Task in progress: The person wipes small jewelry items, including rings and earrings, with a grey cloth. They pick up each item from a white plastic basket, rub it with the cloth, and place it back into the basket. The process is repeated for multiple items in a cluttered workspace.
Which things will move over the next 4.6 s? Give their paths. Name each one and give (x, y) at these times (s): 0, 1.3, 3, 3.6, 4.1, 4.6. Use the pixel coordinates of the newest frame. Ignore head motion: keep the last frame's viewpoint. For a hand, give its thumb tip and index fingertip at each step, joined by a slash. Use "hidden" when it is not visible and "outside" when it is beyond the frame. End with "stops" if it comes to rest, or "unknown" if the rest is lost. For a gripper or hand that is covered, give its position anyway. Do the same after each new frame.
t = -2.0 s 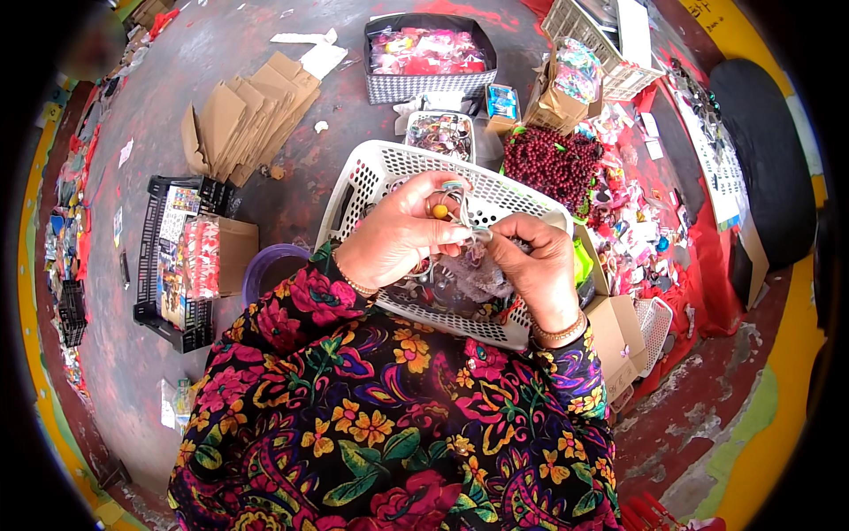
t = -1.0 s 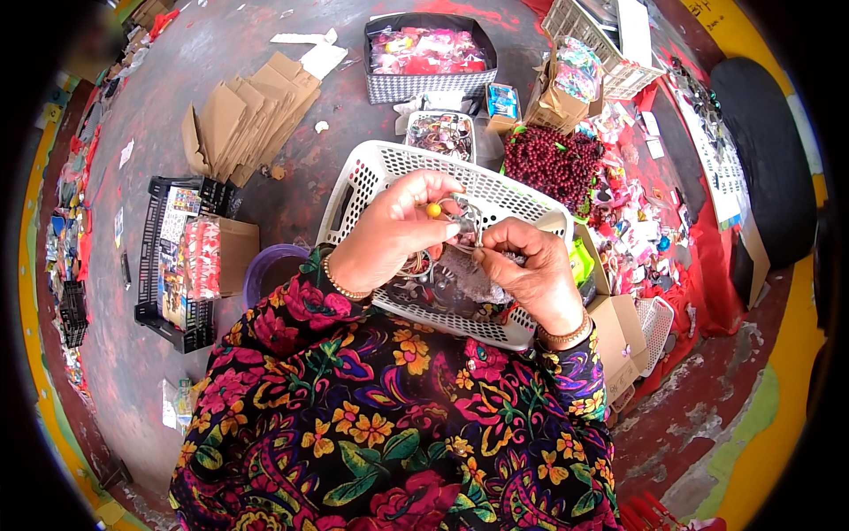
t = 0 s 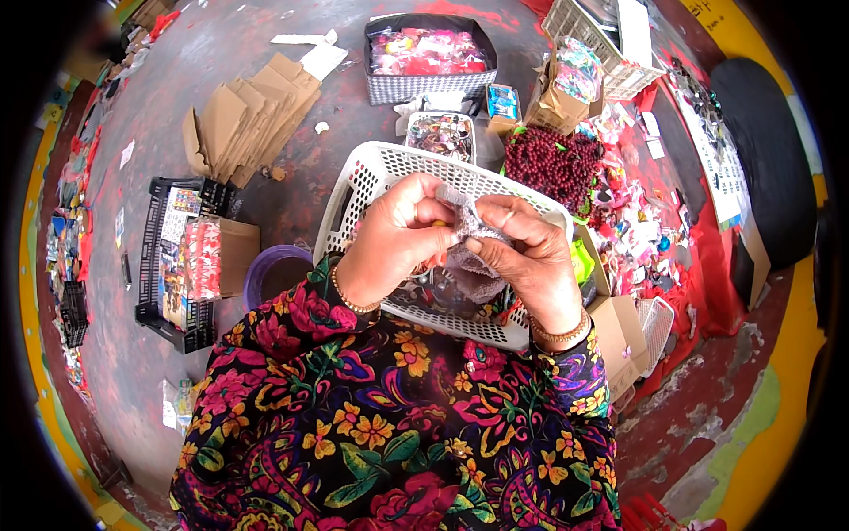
grey cloth: (472, 259) (480, 261) (491, 254) (497, 268) (513, 254) (481, 258)
hair tie with yellow bead: (451, 223) (461, 241) (460, 233) (479, 229) (478, 215) (467, 222)
left hand: (449, 231)/(453, 196) (469, 258)/(471, 211) (464, 252)/(469, 201) (472, 244)/(480, 199) (458, 228)/(469, 212) (462, 237)/(479, 168)
right hand: (475, 248)/(472, 214) (483, 232)/(484, 221) (482, 236)/(490, 223) (523, 203)/(504, 197) (563, 195)/(544, 185) (489, 242)/(491, 211)

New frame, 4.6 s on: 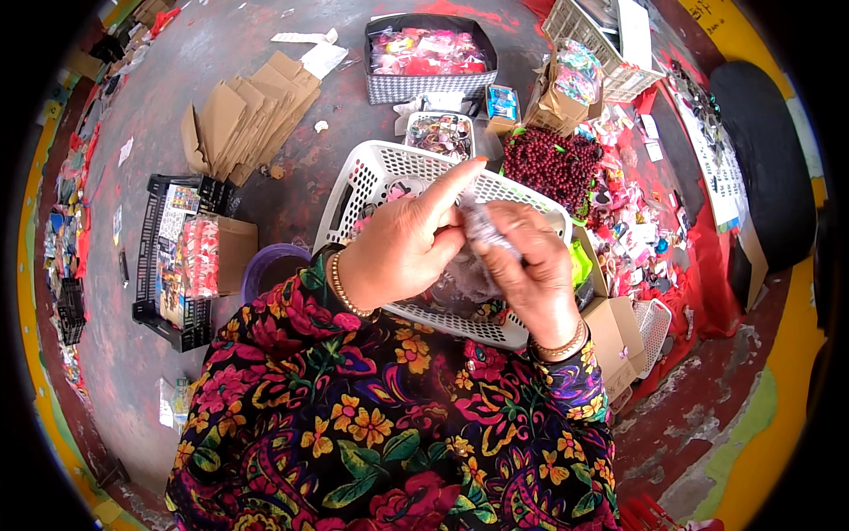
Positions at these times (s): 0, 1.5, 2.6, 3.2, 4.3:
grey cloth: (478, 259) (512, 255) (482, 275) (490, 274) (502, 258)
hair tie with yellow bead: (464, 223) (487, 233) (463, 253) (469, 246) (467, 224)
left hand: (459, 238)/(476, 169) (482, 245)/(483, 239) (459, 256)/(450, 247) (461, 233)/(465, 246) (453, 232)/(467, 230)
right hand: (486, 243)/(488, 213) (545, 205)/(527, 205) (473, 253)/(468, 240) (479, 251)/(471, 253) (543, 210)/(506, 207)

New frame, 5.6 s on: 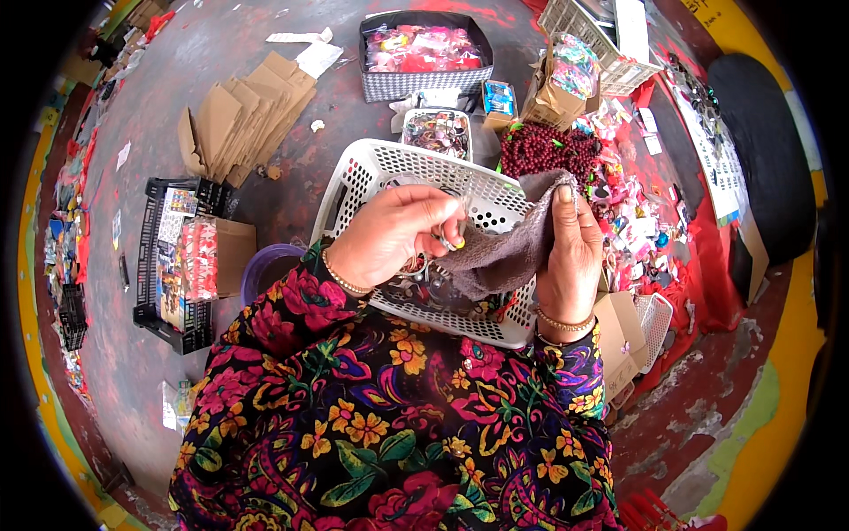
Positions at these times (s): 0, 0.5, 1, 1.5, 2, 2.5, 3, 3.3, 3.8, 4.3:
grey cloth: (511, 250) (484, 259) (498, 256) (510, 237) (471, 251) (479, 248) (475, 258) (475, 262) (483, 247) (473, 264)
hair tie with yellow bead: (456, 228) (466, 223) (455, 217) (462, 205) (464, 204) (484, 228) (476, 227) (473, 229) (467, 226) (476, 227)
left hand: (447, 198)/(462, 215) (446, 195)/(473, 212) (443, 196)/(459, 190) (441, 190)/(458, 192) (447, 192)/(471, 190) (466, 205)/(468, 184) (463, 216)/(471, 204) (461, 211)/(468, 203) (462, 214)/(469, 210) (469, 220)/(474, 225)
right hand: (564, 192)/(542, 183) (480, 233)/(477, 215) (536, 192)/(511, 197) (576, 185)/(554, 183) (480, 220)/(492, 198) (516, 207)/(508, 195) (493, 227)/(489, 213) (498, 224)/(492, 214) (509, 218)/(500, 205) (485, 232)/(485, 239)

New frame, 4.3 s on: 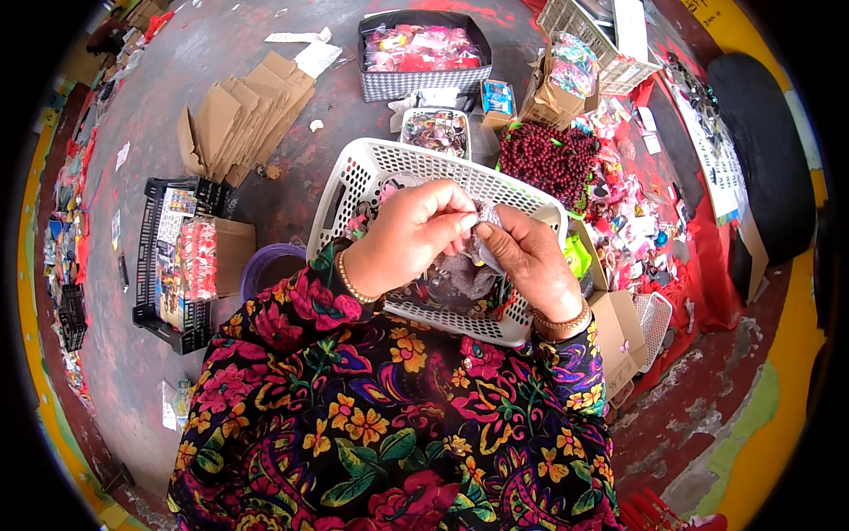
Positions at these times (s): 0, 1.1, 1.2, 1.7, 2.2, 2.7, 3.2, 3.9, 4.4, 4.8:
grey cloth: (471, 263) (478, 262) (474, 262) (492, 233) (475, 255) (478, 245) (460, 252) (486, 241) (567, 240) (521, 276)
hair tie with yellow bead: (474, 226) (470, 229) (472, 224) (448, 181) (485, 221) (432, 159) (419, 117) hidden hidden hidden
left hand: (467, 218)/(471, 223) (447, 188)/(464, 186) (441, 181)/(458, 177) (402, 155)/(421, 146) (472, 218)/(481, 209) (419, 140)/(428, 144) (422, 99)/(426, 101) (388, 82)/(391, 81) (476, 274)/(496, 232) (587, 252)/(598, 234)
right hand: (482, 230)/(483, 238) (507, 209)/(489, 213) (511, 208)/(492, 215) (551, 190)/(518, 183) (504, 214)/(502, 200) (513, 214)/(496, 227) (474, 246)/(473, 251) (551, 240)/(512, 236) (663, 239)/(609, 167) (564, 230)/(516, 193)

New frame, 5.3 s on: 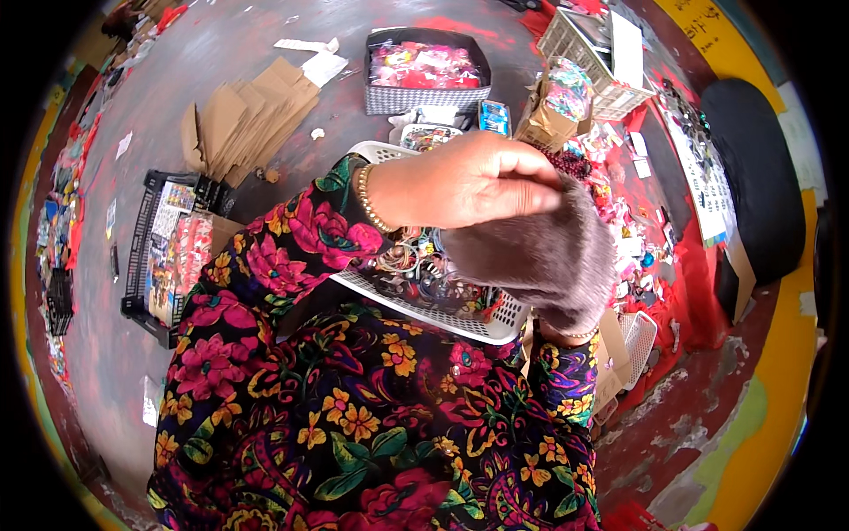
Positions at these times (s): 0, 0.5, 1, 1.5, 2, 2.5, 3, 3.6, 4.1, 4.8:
grey cloth: (537, 252) (546, 263) (520, 244) (494, 239) (499, 246) (501, 254) (500, 251) (504, 242) (496, 249) (490, 250)
pale hair tie with light blue charm: hidden hidden (417, 205) (440, 201) (452, 252) (459, 250) (458, 242) (464, 221) (463, 232) (453, 244)
left hand: (541, 201)/(551, 188) (394, 211)/(390, 209) (407, 207)/(410, 198) (425, 222)/(431, 214) (444, 204)/(447, 212) (452, 249)/(462, 226) (454, 238)/(459, 216) (449, 228)/(468, 194) (457, 241)/(466, 197) (456, 222)/(460, 210)
right hand: (531, 244)/(550, 191) (501, 254)/(519, 221) (481, 228)/(497, 204) (493, 235)/(484, 217) (536, 226)/(486, 203) (525, 225)/(495, 215) (504, 229)/(492, 209) (521, 219)/(502, 198) (525, 230)/(503, 209) (533, 232)/(495, 211)

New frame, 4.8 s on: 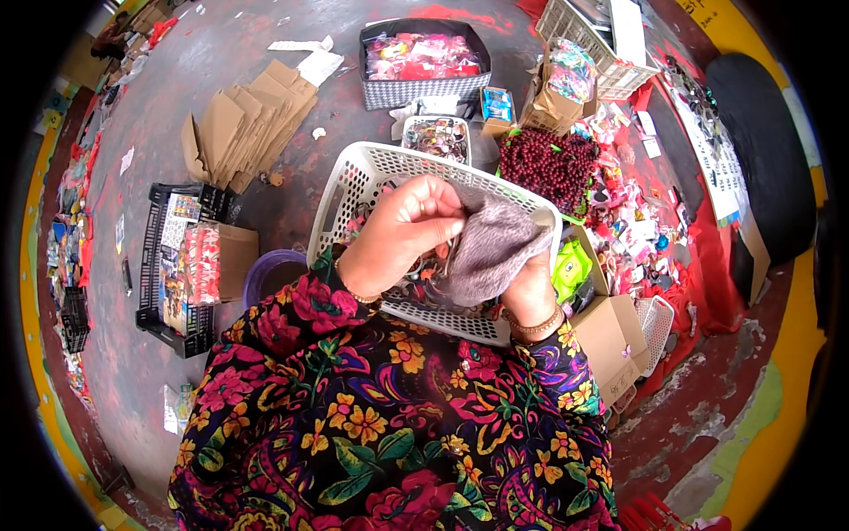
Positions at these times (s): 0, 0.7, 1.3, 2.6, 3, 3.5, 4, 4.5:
grey cloth: (494, 246) (510, 246) (506, 245) (485, 245) (507, 240) (498, 242) (508, 251) (513, 240)
pale hair tie with light blue charm: (454, 242) (484, 243) (471, 237) hidden (465, 240) (459, 226) (478, 240) (461, 211)
left hand: (455, 220)/(459, 206) (475, 257)/(486, 226) (469, 241)/(475, 230) (452, 239)/(462, 228) (451, 234)/(459, 235) (426, 215)/(442, 213) (458, 240)/(467, 243) (443, 217)/(454, 211)
right hand: (537, 224)/(497, 204) (517, 228)/(508, 207) (507, 230)/(500, 208) (476, 241)/(476, 209) (519, 222)/(500, 200) (515, 236)/(496, 211) (507, 233)/(500, 213) (515, 224)/(508, 194)

